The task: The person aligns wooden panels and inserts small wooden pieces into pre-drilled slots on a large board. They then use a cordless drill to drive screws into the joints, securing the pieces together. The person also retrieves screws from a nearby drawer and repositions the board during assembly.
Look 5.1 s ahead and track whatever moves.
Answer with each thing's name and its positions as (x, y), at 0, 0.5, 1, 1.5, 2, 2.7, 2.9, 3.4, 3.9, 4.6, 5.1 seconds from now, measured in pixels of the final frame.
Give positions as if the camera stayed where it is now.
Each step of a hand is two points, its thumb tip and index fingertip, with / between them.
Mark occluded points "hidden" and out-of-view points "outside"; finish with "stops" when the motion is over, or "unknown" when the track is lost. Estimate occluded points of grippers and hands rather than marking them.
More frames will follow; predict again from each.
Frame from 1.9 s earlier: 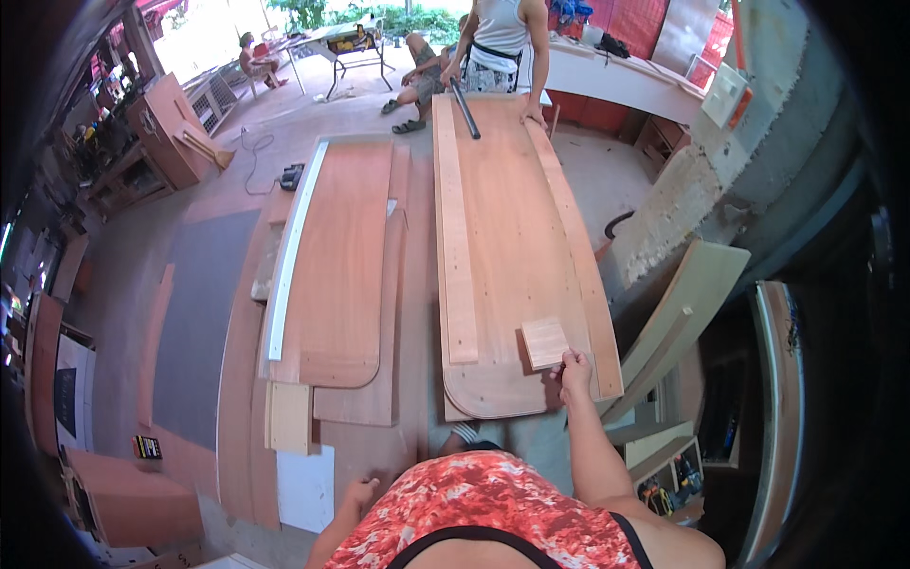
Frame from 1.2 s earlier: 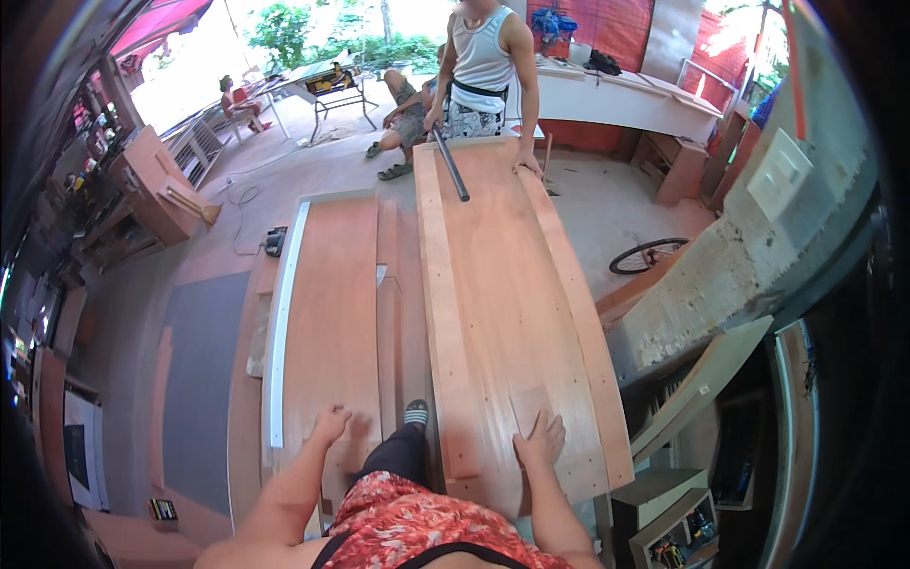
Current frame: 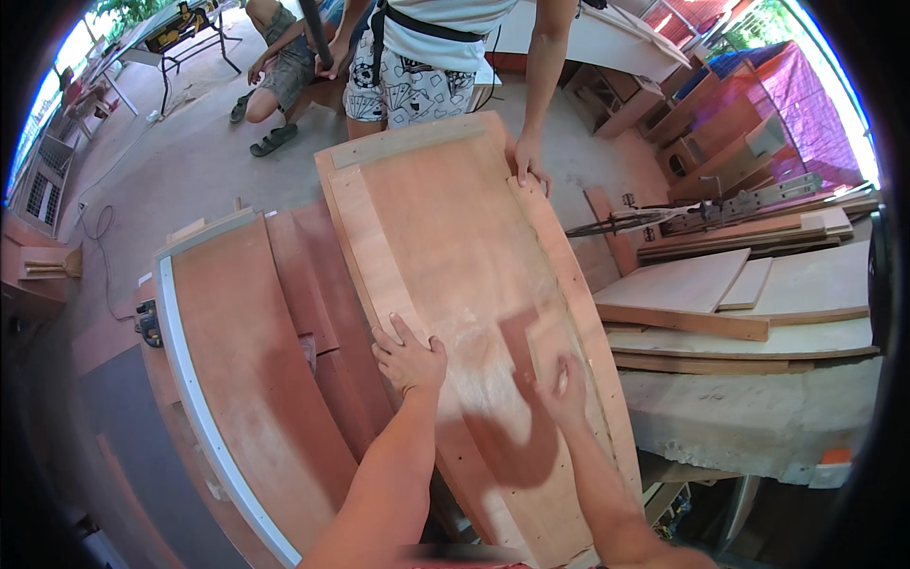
small square plywood block: (552, 347) (493, 142) (494, 154) (504, 164) (500, 163) (501, 163) (500, 163) (497, 157) stops
left hand: (431, 341)/(389, 316) (430, 350)/(386, 325) (427, 354)/(383, 327) (423, 356)/(379, 329) (422, 356)/(377, 330) (421, 353)/(376, 328) (418, 354)/(372, 329) (418, 355)/(373, 329) (417, 354)/(372, 328) (412, 346)/(370, 321) (401, 332)/(361, 308)
right hand: (533, 382)/(562, 355) (485, 167)/(507, 141) (492, 183)/(515, 158) (492, 188)/(530, 175) (492, 184)/(526, 173) (489, 188)/(524, 178) (488, 189)/(526, 181) (490, 185)/(523, 177) (489, 185)/(524, 176) (550, 406)/(593, 389) (553, 475)/(582, 459)

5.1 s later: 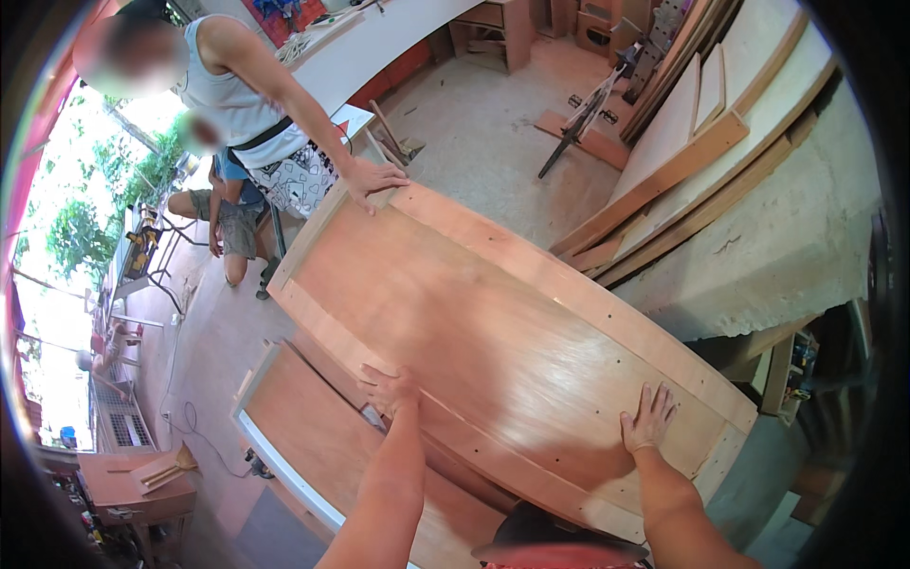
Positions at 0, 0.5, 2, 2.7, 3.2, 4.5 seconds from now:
left hand: (399, 368)/(361, 367) (397, 366)/(357, 366) (594, 567)/(583, 567) (596, 558)/(587, 562) (590, 555)/(583, 560) (713, 550)/(697, 556)
right hand: (624, 417)/(649, 386) (620, 415)/(645, 383) (711, 477)/(709, 477) (714, 477)/(711, 476) (733, 463)/(731, 463) (767, 396)/(769, 394)

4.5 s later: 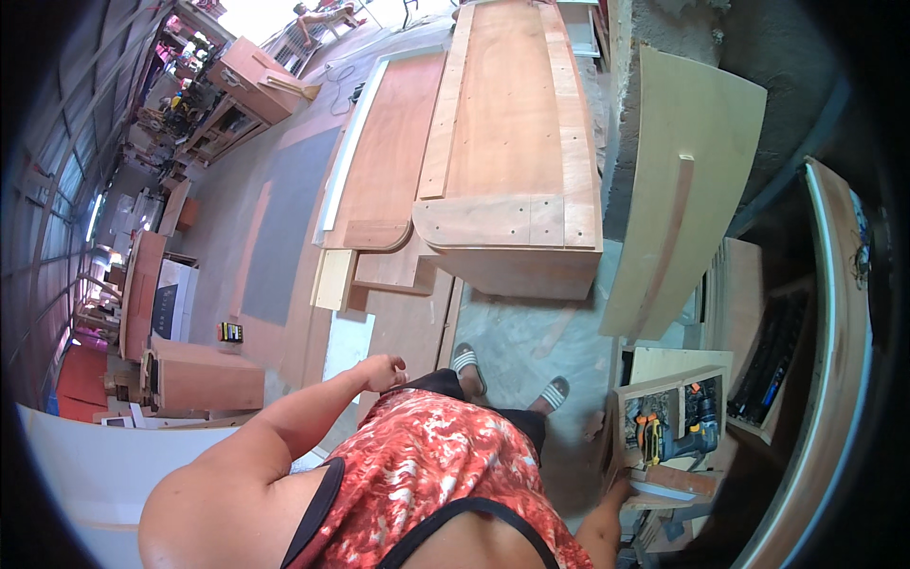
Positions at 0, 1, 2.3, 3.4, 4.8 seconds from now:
long wooden strip with edge lip: (671, 484) (674, 520) (495, 136) (512, 99) (503, 67)
left hand: (407, 379)/(400, 368) (421, 372)/(415, 367) (359, 289)/(357, 294) (484, 80)/(478, 68) (486, 86)/(481, 77)
right hand: (626, 467)/(627, 478) (655, 506)/(655, 498) (528, 235)/(537, 227) (531, 233)/(546, 239) (521, 203)/(532, 202)

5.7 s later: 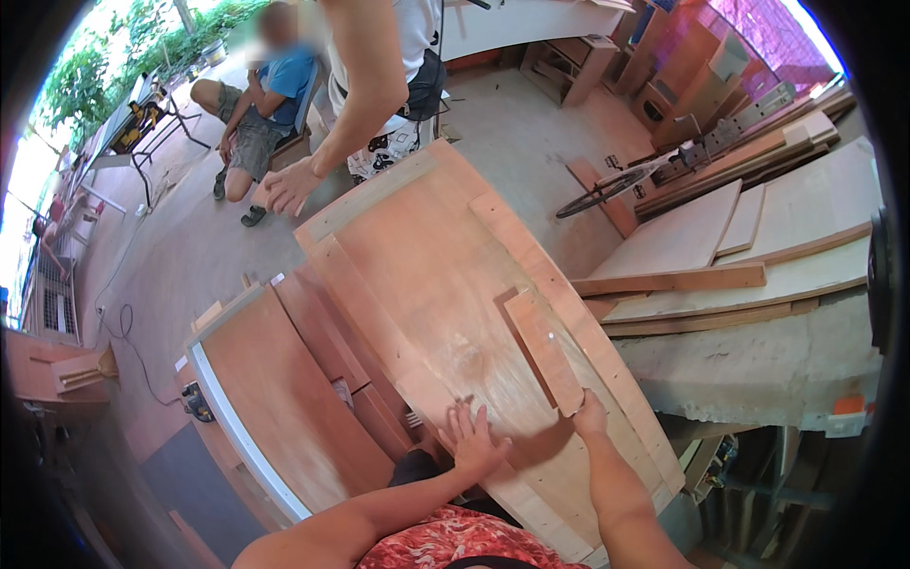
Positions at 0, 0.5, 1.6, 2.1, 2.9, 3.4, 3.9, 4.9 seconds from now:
long wooden strip with edge lip: (545, 351) (543, 357) (551, 227) (522, 183) (476, 159) stops
left hand: (504, 436)/(481, 407) (447, 291)/(430, 267) (454, 228)/(436, 204) (462, 212)/(450, 190) (461, 206)/(447, 186) stops
right hand: (576, 403)/(579, 391) (569, 406)/(579, 393) (577, 285)/(581, 276) (551, 234)/(554, 228) (507, 204)/(506, 193) (507, 202)/(504, 193) (509, 201)/(502, 191) (508, 195)/(502, 185)

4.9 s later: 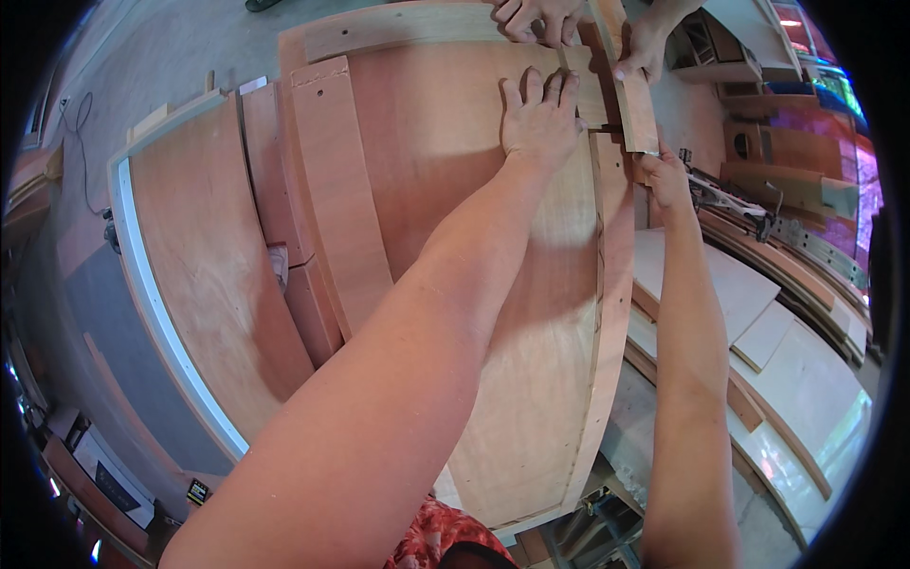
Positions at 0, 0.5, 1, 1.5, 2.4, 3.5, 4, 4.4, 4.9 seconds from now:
long wooden strip with edge lip: (628, 80) (631, 101) (618, 91) (601, 80) (618, 88) (624, 89) (619, 88) (617, 87) (608, 82)
left hand: (579, 115)/(568, 73) (575, 120)/(566, 77) (565, 123)/(557, 77) (533, 117)/(528, 68) (525, 104)/(519, 54) (525, 104)/(522, 56) (524, 105)/(521, 55) (525, 107)/(522, 57) (553, 125)/(548, 75)
right hand: (637, 154)/(633, 134) (634, 170)/(631, 148) (618, 169)/(623, 150) (595, 165)/(611, 140) (592, 164)/(606, 136) (602, 167)/(615, 140) (597, 168)/(610, 140) (599, 167)/(610, 142) (610, 171)/(620, 145)

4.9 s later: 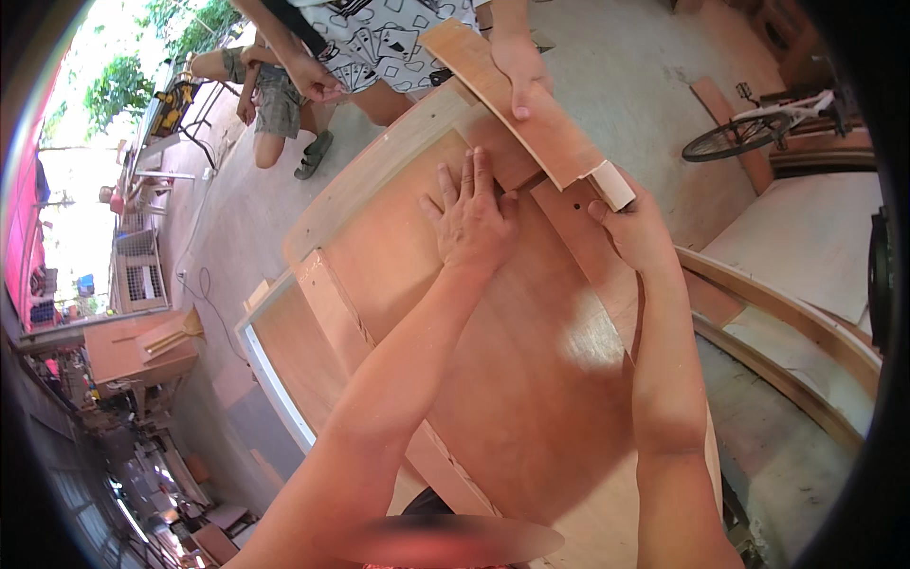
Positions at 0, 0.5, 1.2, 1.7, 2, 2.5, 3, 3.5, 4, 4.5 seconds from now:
long wooden strip with edge lip: (522, 114) (518, 111) (529, 105) (515, 104) (513, 105) (504, 98) (505, 94) (518, 94) (549, 95) (688, 412)
left hand: (507, 196)/(473, 154) (511, 192)/(474, 154) (520, 189)/(485, 150) (516, 193)/(480, 154) (518, 195)/(484, 156) (518, 193)/(483, 155) (524, 188)/(490, 149) unknown
right hand: (587, 205)/(588, 165) (583, 209)/(586, 171) (589, 211)/(598, 166) (545, 123)/(559, 133) (535, 130)/(554, 137) (543, 159)/(570, 104) (552, 185)/(568, 104) (560, 183)/(600, 132) (588, 153)/(625, 119) (647, 517)/(676, 471)

